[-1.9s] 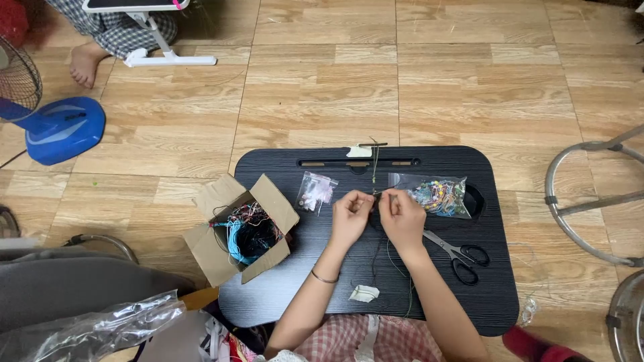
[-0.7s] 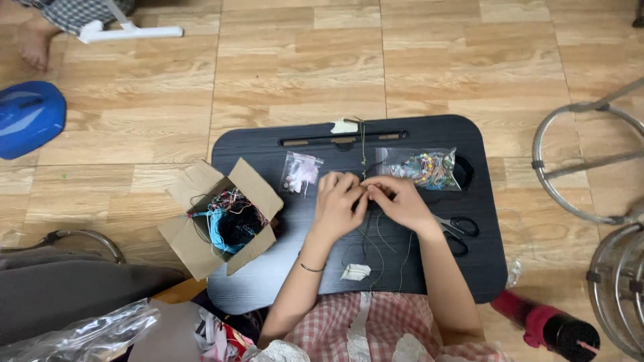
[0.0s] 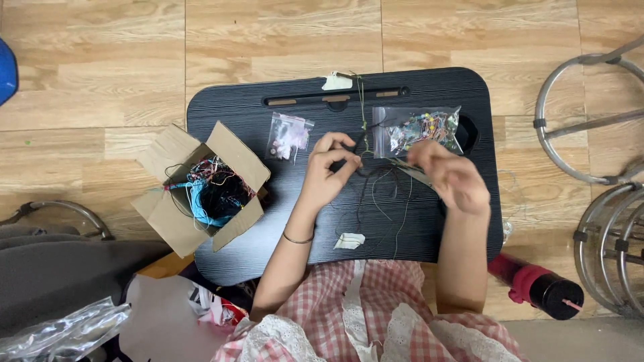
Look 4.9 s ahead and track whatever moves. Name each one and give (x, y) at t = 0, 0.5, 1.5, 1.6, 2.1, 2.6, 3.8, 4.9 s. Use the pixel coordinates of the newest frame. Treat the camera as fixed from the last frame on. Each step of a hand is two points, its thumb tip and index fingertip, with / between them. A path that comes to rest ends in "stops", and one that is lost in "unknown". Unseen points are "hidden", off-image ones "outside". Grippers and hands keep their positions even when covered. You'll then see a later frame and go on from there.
left hand: (356, 159)/(359, 165) (360, 166)/(361, 173) (363, 164)/(368, 169) (365, 164)/(369, 169) (364, 163)/(370, 163) (361, 158)/(366, 149) (364, 163)/(361, 169) (358, 164)/(360, 165)
right hand: (446, 179)/(445, 191) (414, 159)/(410, 162) (380, 136)/(371, 129) (380, 132)/(372, 125) (378, 112)/(372, 107) (374, 139)/(369, 136) (365, 159)/(356, 150) (398, 294)/(404, 291)

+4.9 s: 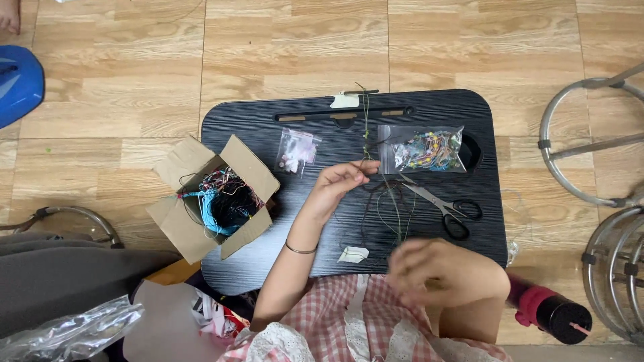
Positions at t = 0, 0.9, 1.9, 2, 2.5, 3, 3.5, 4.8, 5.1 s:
left hand: (362, 179)/(364, 181) (371, 173)/(373, 167) (364, 170)/(367, 163) stops
right hand: (398, 305)/(404, 303) (372, 161)/(369, 159) (377, 162)/(370, 157) (378, 161)/(370, 156) (377, 157)/(372, 150) (381, 149)/(377, 143) (381, 148)/(378, 143) (386, 142)/(383, 136) (382, 146)/(380, 138)

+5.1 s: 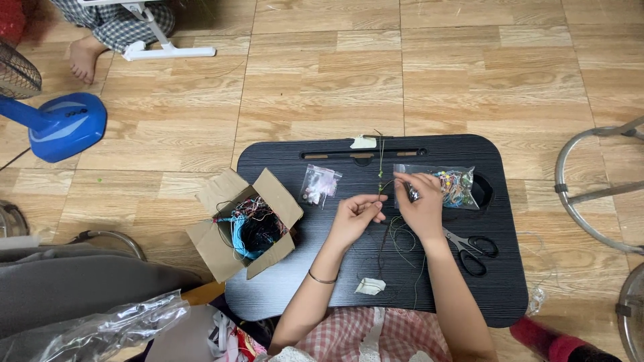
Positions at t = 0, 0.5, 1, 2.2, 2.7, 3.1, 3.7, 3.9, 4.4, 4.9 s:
left hand: (382, 206)/(387, 197) (381, 206)/(387, 201) (381, 205)/(386, 201) (374, 200)/(383, 193) (376, 202)/(384, 197) (374, 201)/(379, 185) (374, 192)/(378, 188) (374, 190)/(377, 188) (370, 193)/(377, 191) (369, 192)/(378, 190)
right hand: (397, 183)/(394, 175) (389, 188)/(381, 182) (387, 190)/(381, 185) (391, 183)/(385, 180) (400, 175)/(391, 177) (396, 179)/(385, 180) (391, 190)/(381, 190) (383, 195)/(380, 193) (382, 202)/(378, 201) (386, 200)/(381, 198)

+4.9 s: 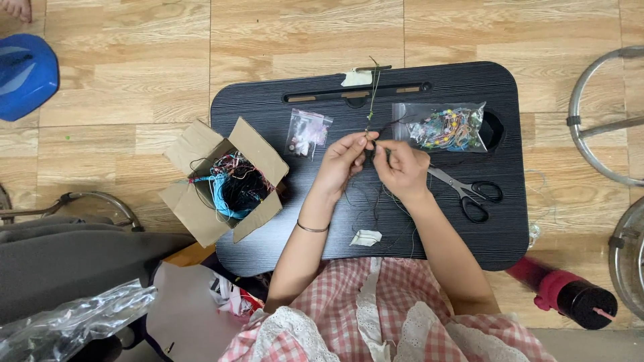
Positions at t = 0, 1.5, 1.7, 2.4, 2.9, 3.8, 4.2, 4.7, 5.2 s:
green and brown knotted cord bracelet: (368, 141) (370, 140) (370, 140) (381, 150) (373, 143) (377, 152) (378, 144) stops
left hand: (364, 138)/(374, 134) (368, 143)/(372, 156) (367, 147)/(368, 158) (384, 155)/(382, 157) (372, 148)/(372, 150) (372, 152)/(372, 153) (369, 152)/(369, 152) stops
right hand: (383, 146)/(377, 144) (377, 137)/(377, 137) (378, 138)/(374, 139) (388, 143)/(384, 147) (381, 143)/(370, 142) (400, 147)/(400, 160) (488, 147)/(475, 168) (493, 143)/(479, 155) (499, 144)/(486, 156)

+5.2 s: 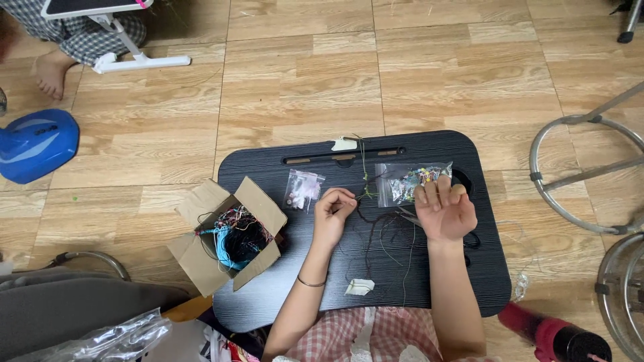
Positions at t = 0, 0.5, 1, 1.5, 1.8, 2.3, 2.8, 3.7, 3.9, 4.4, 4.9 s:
left hand: (356, 201)/(356, 203) (355, 202)/(355, 204) (348, 200)/(348, 201) (351, 201)/(349, 205) (351, 201)/(350, 205) (351, 208)/(350, 214) (355, 202)/(359, 203) (361, 208)/(361, 213) (362, 208)/(360, 212) (366, 216)/(362, 199) (359, 193)/(359, 190)
right hand: (464, 194)/(455, 204) (462, 195)/(458, 194) (485, 190)/(489, 158) (438, 182)/(430, 175) (405, 188)/(395, 182) (379, 207)/(369, 196) (355, 177)/(357, 147) (359, 199)/(355, 192) (358, 199)/(357, 195) (357, 206)/(353, 208) (356, 210)/(354, 212)

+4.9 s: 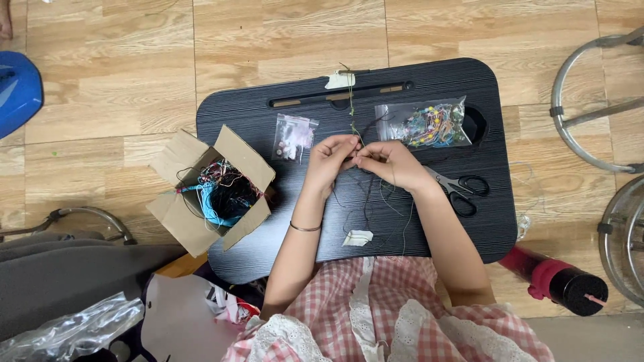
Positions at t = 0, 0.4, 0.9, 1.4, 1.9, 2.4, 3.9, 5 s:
green and brown knotted cord bracelet: (358, 150) (354, 138) (353, 133) (351, 129) (355, 130) (356, 133) (349, 130) (355, 128)
left hand: (356, 139)/(357, 135) (352, 139)/(354, 134) (353, 140)/(356, 136) (355, 134)/(357, 133) (354, 134)/(358, 130) (353, 139)/(358, 134) (348, 128)/(352, 129) (349, 130)/(353, 128)
right hand: (354, 159)/(351, 162) (391, 181)/(374, 141) (356, 133)/(351, 118) (355, 128)/(352, 124) (367, 125)/(356, 122) (365, 121)/(361, 120) (357, 136)/(353, 138) (357, 135)/(358, 143)

